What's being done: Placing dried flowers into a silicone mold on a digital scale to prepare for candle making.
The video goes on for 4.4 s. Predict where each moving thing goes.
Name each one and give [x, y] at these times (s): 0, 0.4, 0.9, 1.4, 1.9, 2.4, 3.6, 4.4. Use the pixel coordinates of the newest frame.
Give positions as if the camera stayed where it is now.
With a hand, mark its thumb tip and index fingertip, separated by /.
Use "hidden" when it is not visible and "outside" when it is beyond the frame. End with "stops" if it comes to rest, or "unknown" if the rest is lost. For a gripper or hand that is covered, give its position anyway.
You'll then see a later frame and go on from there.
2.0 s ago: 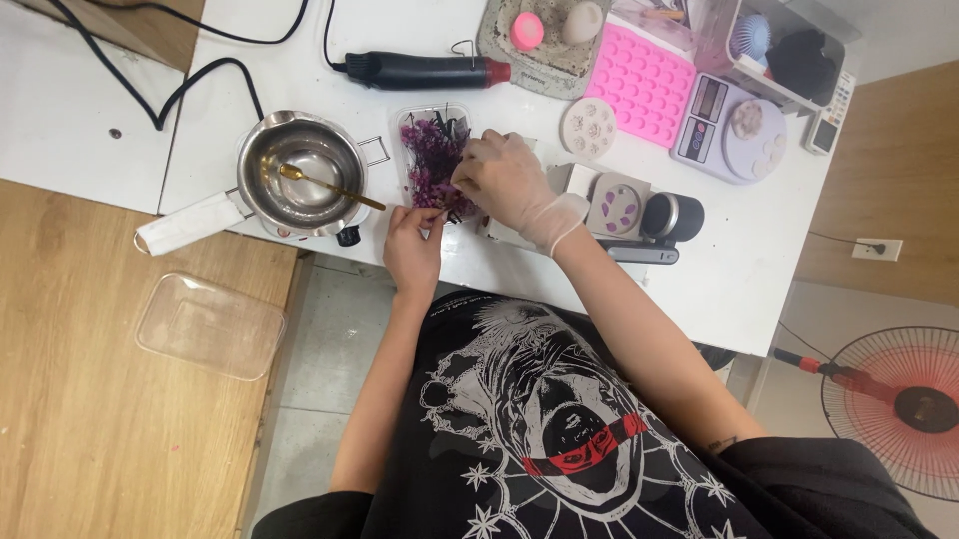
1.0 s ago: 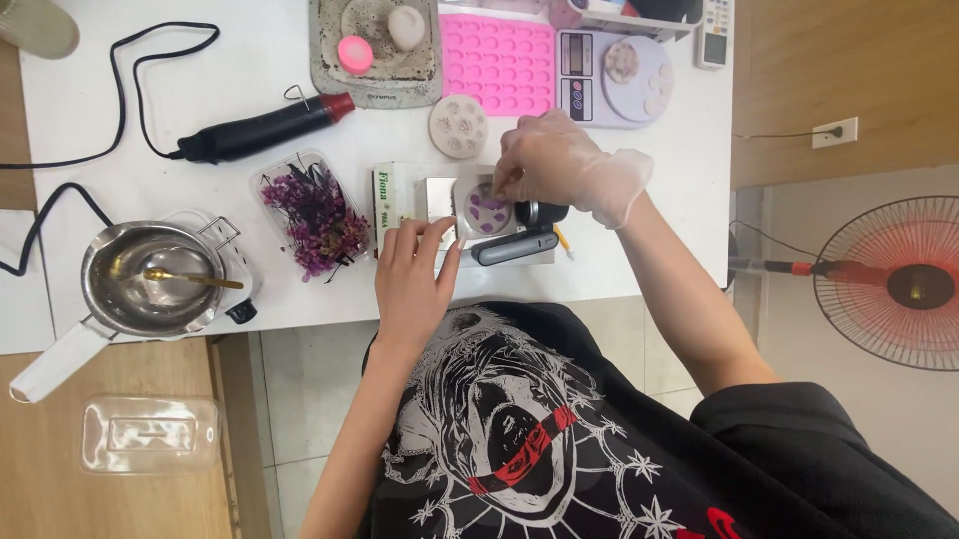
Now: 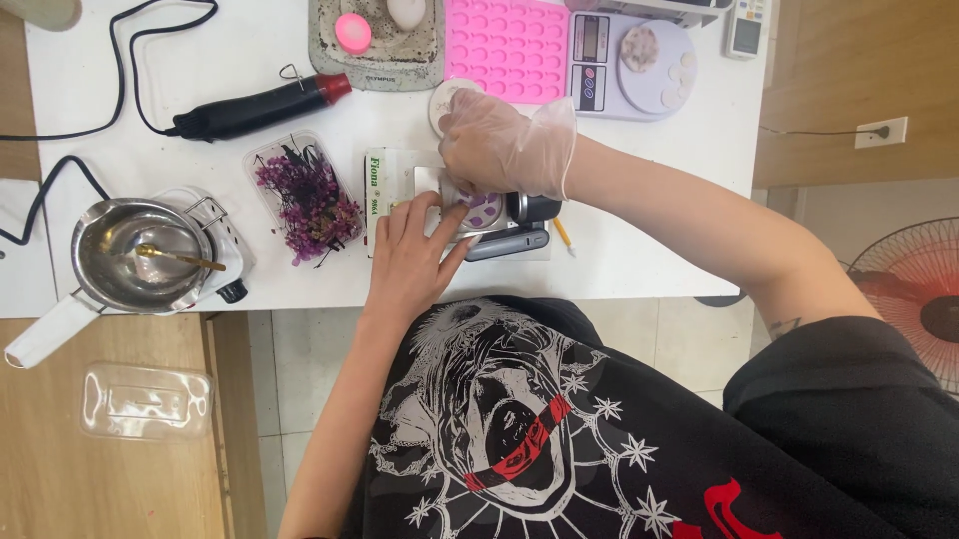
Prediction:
small thin golden tweezers: hidden hidden [456, 170] [491, 155] [488, 183] hidden hidden [373, 250]
left hand: [470, 243]/[462, 208] [467, 239]/[461, 207] [468, 239]/[461, 207] [472, 241]/[460, 196] [433, 244]/[415, 204] [437, 242]/[416, 200] [434, 244]/[410, 202] [342, 259]/[351, 256]
right hand: [477, 181]/[482, 174] [464, 181]/[470, 173] [471, 171]/[465, 161] [501, 157]/[500, 149] [503, 180]/[498, 177] [503, 193]/[493, 188] [503, 188]/[493, 181] [391, 252]/[386, 248]

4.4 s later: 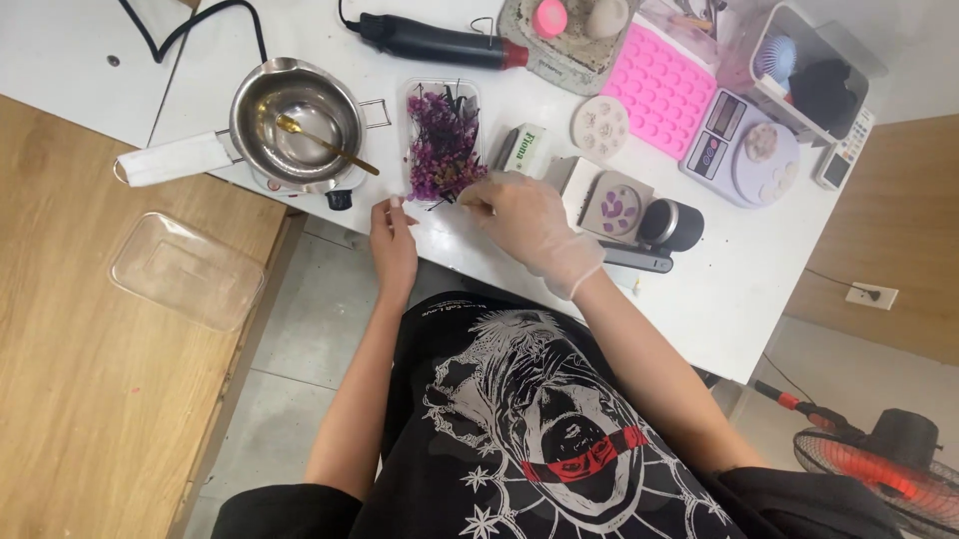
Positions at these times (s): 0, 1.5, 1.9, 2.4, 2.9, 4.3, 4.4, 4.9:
small thin golden tweezers: [456, 201] [462, 198] [505, 203] [613, 173] [591, 177] [590, 153] [592, 151] [610, 169]
left hand: [397, 202]/[403, 203] [436, 200]/[441, 213] [471, 201]/[474, 210] [463, 189]/[469, 192] [466, 190]/[471, 194] [450, 188]/[465, 196] [449, 187]/[464, 195] [375, 214]/[382, 213]
right hand: [474, 208]/[467, 203] [469, 214]/[456, 193] [496, 213]/[486, 194] [618, 184]/[611, 170] [596, 191]/[598, 190] [594, 165]/[605, 145] [594, 163]/[607, 144] [607, 180]/[607, 162]

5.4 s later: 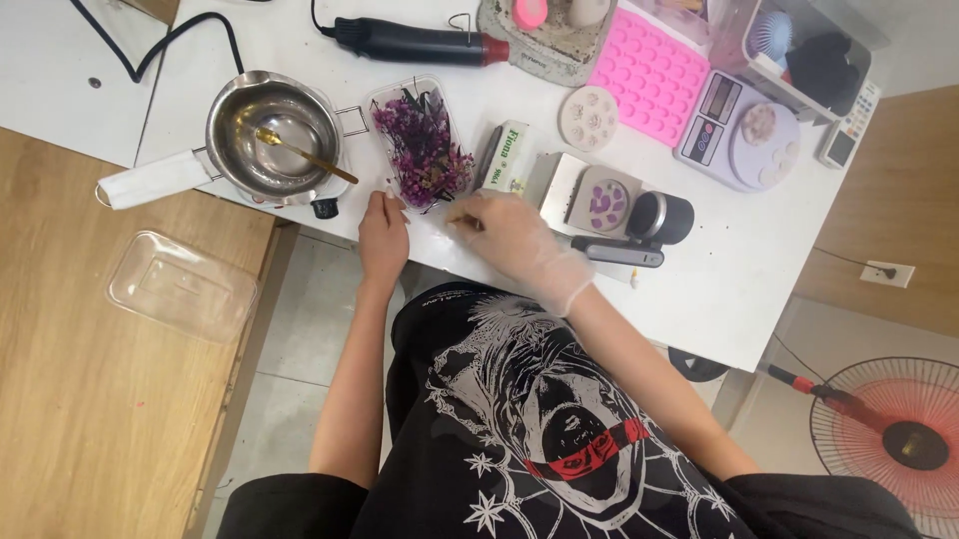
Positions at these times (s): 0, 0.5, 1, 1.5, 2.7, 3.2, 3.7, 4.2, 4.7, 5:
small thin golden tweezers: [465, 220] [447, 210] [432, 202] [438, 201] hidden hidden [590, 178] hidden hidden hidden
left hand: [389, 192]/[398, 205] [396, 204]/[407, 220] [400, 206]/[410, 218] [420, 211]/[416, 195] [495, 216]/[492, 187] [504, 217]/[504, 188] [538, 238]/[535, 206] stops
right hand: [457, 223]/[452, 215] [426, 214]/[430, 202] [433, 205]/[428, 201] [434, 207]/[432, 202] [581, 201]/[584, 196] [562, 208]/[565, 197] [601, 190]/[594, 178] [569, 201]/[573, 195] [566, 201]/[565, 192] [567, 197]/[565, 192]

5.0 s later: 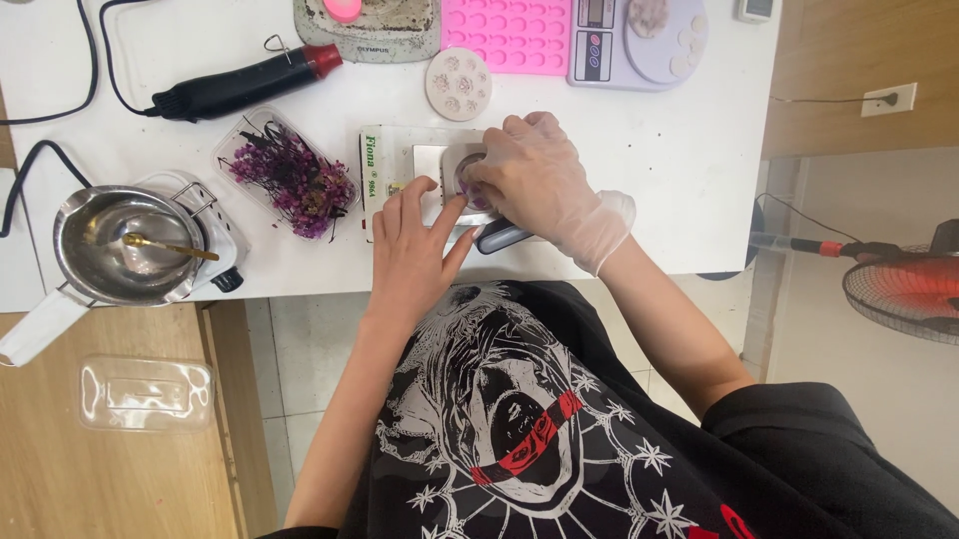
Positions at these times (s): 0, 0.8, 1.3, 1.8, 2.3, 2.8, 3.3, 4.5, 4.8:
clear plastic tub of purple dried flowers: [288, 172] [288, 172] [288, 172] [288, 172] [288, 172] [245, 185] [255, 395] [163, 475] [165, 429]
clear plastic lid: [145, 394] [145, 394] [145, 394] [145, 394] [146, 475] [169, 449] outside [186, 502] [166, 471]
small thin golden tweezers: hidden hidden [627, 196] [423, 380] hidden hidden hidden hidden hidden
left hand: [472, 235]/[458, 202] [428, 245]/[412, 224] [351, 308]/[325, 307] [250, 446]/[287, 438] [237, 444]/[264, 425] [238, 450]/[261, 436] [215, 536]/[248, 514] [252, 486]/[166, 521] [240, 505]/[200, 528]
right hand: [483, 188]/[479, 183] [486, 181]/[477, 166] [616, 214]/[611, 178] [425, 402]/[419, 366] [377, 189]/[376, 178] [315, 154]/[316, 151] [332, 321]/[335, 309] [222, 403]/[240, 388] [195, 389]/[213, 370]

